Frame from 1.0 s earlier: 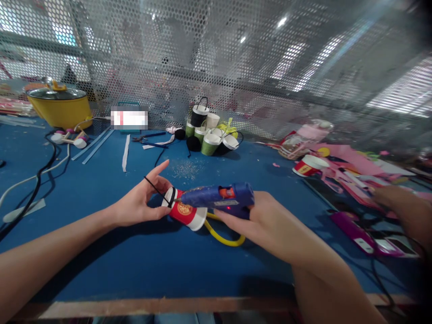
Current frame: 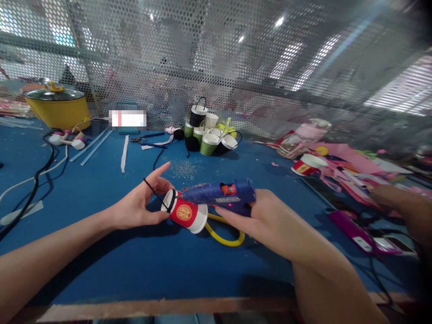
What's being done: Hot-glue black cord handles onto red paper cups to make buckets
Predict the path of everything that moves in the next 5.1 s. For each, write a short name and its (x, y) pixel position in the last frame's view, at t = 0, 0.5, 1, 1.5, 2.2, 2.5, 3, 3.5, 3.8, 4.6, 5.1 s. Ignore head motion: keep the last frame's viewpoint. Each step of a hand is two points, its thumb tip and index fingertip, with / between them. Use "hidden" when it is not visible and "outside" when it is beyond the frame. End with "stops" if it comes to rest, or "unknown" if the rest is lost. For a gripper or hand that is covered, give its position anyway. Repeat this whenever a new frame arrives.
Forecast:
red and white paper cup: (185, 212) (185, 211) (184, 211) (182, 211) (186, 210) (187, 212) (186, 211) (184, 210) (184, 209) (184, 205) (182, 203)
blue hot glue gun: (226, 193) (225, 190) (224, 199) (223, 204) (220, 188) (224, 191) (222, 190) (223, 204) (224, 197) (220, 155) (195, 165)
black cord: (157, 193) (157, 192) (156, 190) (156, 190) (156, 193) (157, 193) (156, 193) (156, 190) (155, 190) (153, 187) (152, 185)
left hand: (170, 213)/(170, 162) (169, 215)/(169, 162) (170, 212)/(168, 161) (170, 211)/(167, 161) (170, 215)/(170, 163) (170, 215)/(170, 164) (170, 214)/(169, 163) (170, 212)/(168, 161) (170, 211)/(167, 160) (169, 208)/(165, 155) (167, 204)/(159, 149)
right hand: (212, 204)/(209, 207) (212, 203)/(210, 206) (215, 212)/(219, 220) (216, 214)/(226, 225) (210, 199)/(210, 204) (212, 202)/(211, 206) (214, 203)/(212, 208) (215, 213)/(222, 225) (214, 210)/(216, 216) (214, 164)/(220, 173) (192, 161)/(195, 166)

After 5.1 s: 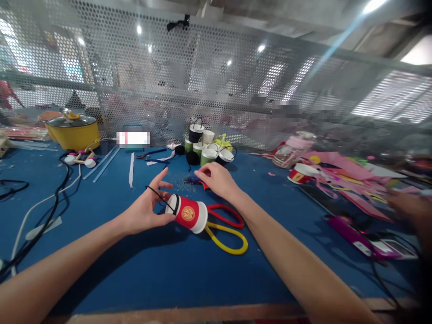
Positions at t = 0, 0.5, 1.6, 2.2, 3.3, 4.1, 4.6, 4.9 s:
red and white paper cup: (188, 213) (189, 219) (196, 231) (195, 228) (184, 218) (184, 224) (185, 226) (185, 229)
blue hot glue gun: (197, 178) hidden (206, 182) stops
black cord: (161, 198) (173, 184) (177, 190) (180, 189) (176, 205) (174, 211) (176, 214) (178, 214)
left hand: (175, 215)/(166, 166) (176, 219)/(169, 169) (181, 233)/(182, 177) (175, 224)/(181, 186) (185, 220)/(177, 199) (185, 226)/(179, 205) (184, 228)/(182, 205) (180, 223)/(181, 209)
right hand: (194, 176)/(197, 179) (178, 190)/(182, 196) (182, 197)/(189, 206) (185, 193)/(191, 202) (182, 191)/(187, 198) (180, 199)/(183, 205) (180, 197)/(187, 206) (179, 202)/(183, 209)

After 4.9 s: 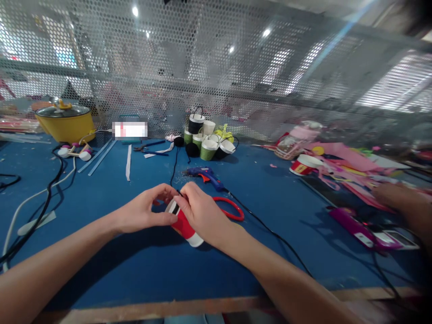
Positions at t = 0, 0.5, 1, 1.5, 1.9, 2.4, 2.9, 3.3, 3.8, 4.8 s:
red and white paper cup: (184, 223) (183, 224) (192, 228) (198, 232) (193, 219) (188, 210) (182, 207) stops
blue hot glue gun: (205, 174) (205, 174) (205, 174) (205, 174) (207, 169) (236, 169) (220, 197) (218, 199) (218, 199) (222, 198)
black cord: (176, 208) (175, 208) (183, 195) (166, 207) (162, 200) (160, 192) (157, 187) (158, 188) (158, 188) (159, 193)
left hand: (179, 218)/(180, 203) (175, 214)/(177, 202) (178, 221)/(179, 204) (179, 230)/(177, 173) (176, 216)/(166, 163) (172, 207)/(162, 162) (171, 201)/(159, 162) (172, 204)/(160, 163) (171, 205)/(161, 163) (170, 210)/(164, 161)
right hand: (177, 195)/(182, 203) (174, 199)/(177, 201) (178, 172)/(186, 180) (199, 154)/(200, 164) (211, 179)/(213, 172) (222, 185)/(222, 189) (210, 209)/(211, 213) (208, 209)/(213, 216) (209, 210)/(212, 214) (213, 210)/(221, 219)

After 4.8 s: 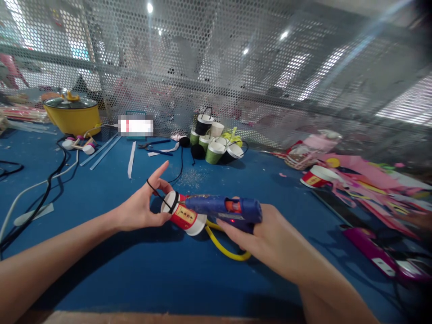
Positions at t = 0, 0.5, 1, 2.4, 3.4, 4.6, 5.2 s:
red and white paper cup: (184, 214) (185, 215) (185, 214) (187, 215) (184, 216) (185, 219) (187, 224)
blue hot glue gun: (228, 208) (229, 212) (231, 210) (233, 206) (230, 219) (208, 172) (210, 175)
black cord: (159, 194) (160, 195) (159, 195) (160, 197) (160, 194) (161, 194) (167, 184)
right hand: (217, 220)/(225, 230) (219, 223)/(224, 232) (219, 222)/(222, 232) (222, 216)/(224, 224) (218, 228)/(221, 235) (210, 174)/(215, 185) (170, 195)/(175, 204)

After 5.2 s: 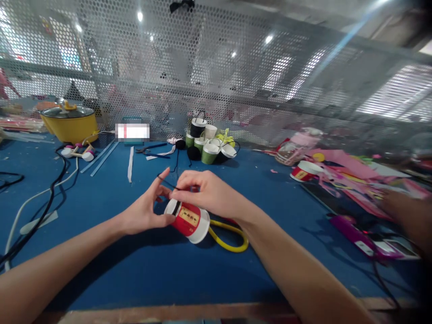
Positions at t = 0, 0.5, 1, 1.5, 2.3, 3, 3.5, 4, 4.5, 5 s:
red and white paper cup: (188, 221) (192, 226) (195, 230) (187, 221) (182, 222) (183, 223) (195, 242) (195, 224) (188, 214) (182, 207)
blue hot glue gun: (205, 175) (207, 179) (207, 179) (207, 179) (207, 179) (207, 179) (207, 178) (206, 178) (225, 174) (222, 205)
black cord: (167, 184) (184, 179) (183, 215) (178, 210) (173, 211) (177, 207) (168, 195) (163, 197) (161, 192) (157, 186)
left hand: (175, 217)/(170, 169) (175, 225)/(175, 172) (177, 229)/(179, 174) (182, 232)/(178, 180) (183, 228)/(177, 178) (173, 218)/(178, 182) (178, 234)/(190, 202) (179, 219)/(166, 165) (173, 211)/(164, 163) (171, 203)/(158, 161)
right hand: (171, 194)/(176, 202) (187, 192)/(194, 199) (184, 195)/(193, 206) (186, 194)/(190, 200) (181, 198)/(184, 204) (181, 199)/(183, 205) (157, 172)/(165, 176) (213, 185)/(216, 184) (219, 187)/(220, 187) (213, 213)/(217, 219)

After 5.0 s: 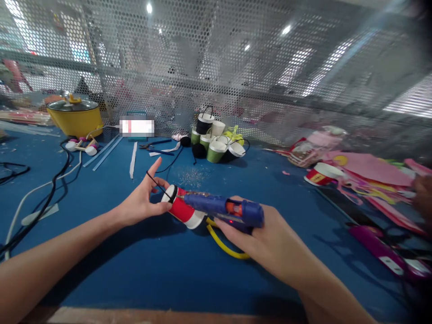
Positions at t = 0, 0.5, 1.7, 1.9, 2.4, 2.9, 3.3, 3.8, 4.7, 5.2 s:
red and white paper cup: (184, 208) (183, 208) (184, 210) (184, 210) (184, 212) (184, 211) (185, 210) (185, 208) (185, 218) (190, 218)
blue hot glue gun: (228, 209) (223, 212) (227, 205) (227, 203) (226, 211) (228, 210) (231, 201) (224, 187) (208, 176) (208, 176)
black cord: (158, 184) (158, 185) (160, 188) (160, 188) (160, 187) (159, 187) (160, 188) (159, 188) (156, 184) (181, 174)
left hand: (172, 203)/(161, 158) (171, 203)/(161, 159) (170, 209)/(167, 160) (170, 209)/(167, 161) (171, 208)/(165, 162) (170, 208)/(165, 161) (172, 209)/(169, 160) (170, 209)/(166, 160) (174, 209)/(167, 162) (174, 215)/(171, 164)
right hand: (217, 217)/(221, 224) (215, 218)/(223, 226) (216, 214)/(217, 218) (217, 213)/(218, 217) (219, 218)/(223, 227) (217, 220)/(223, 228) (218, 211)/(218, 216) (217, 198)/(224, 207) (159, 195)/(164, 202) (185, 186)/(190, 191)

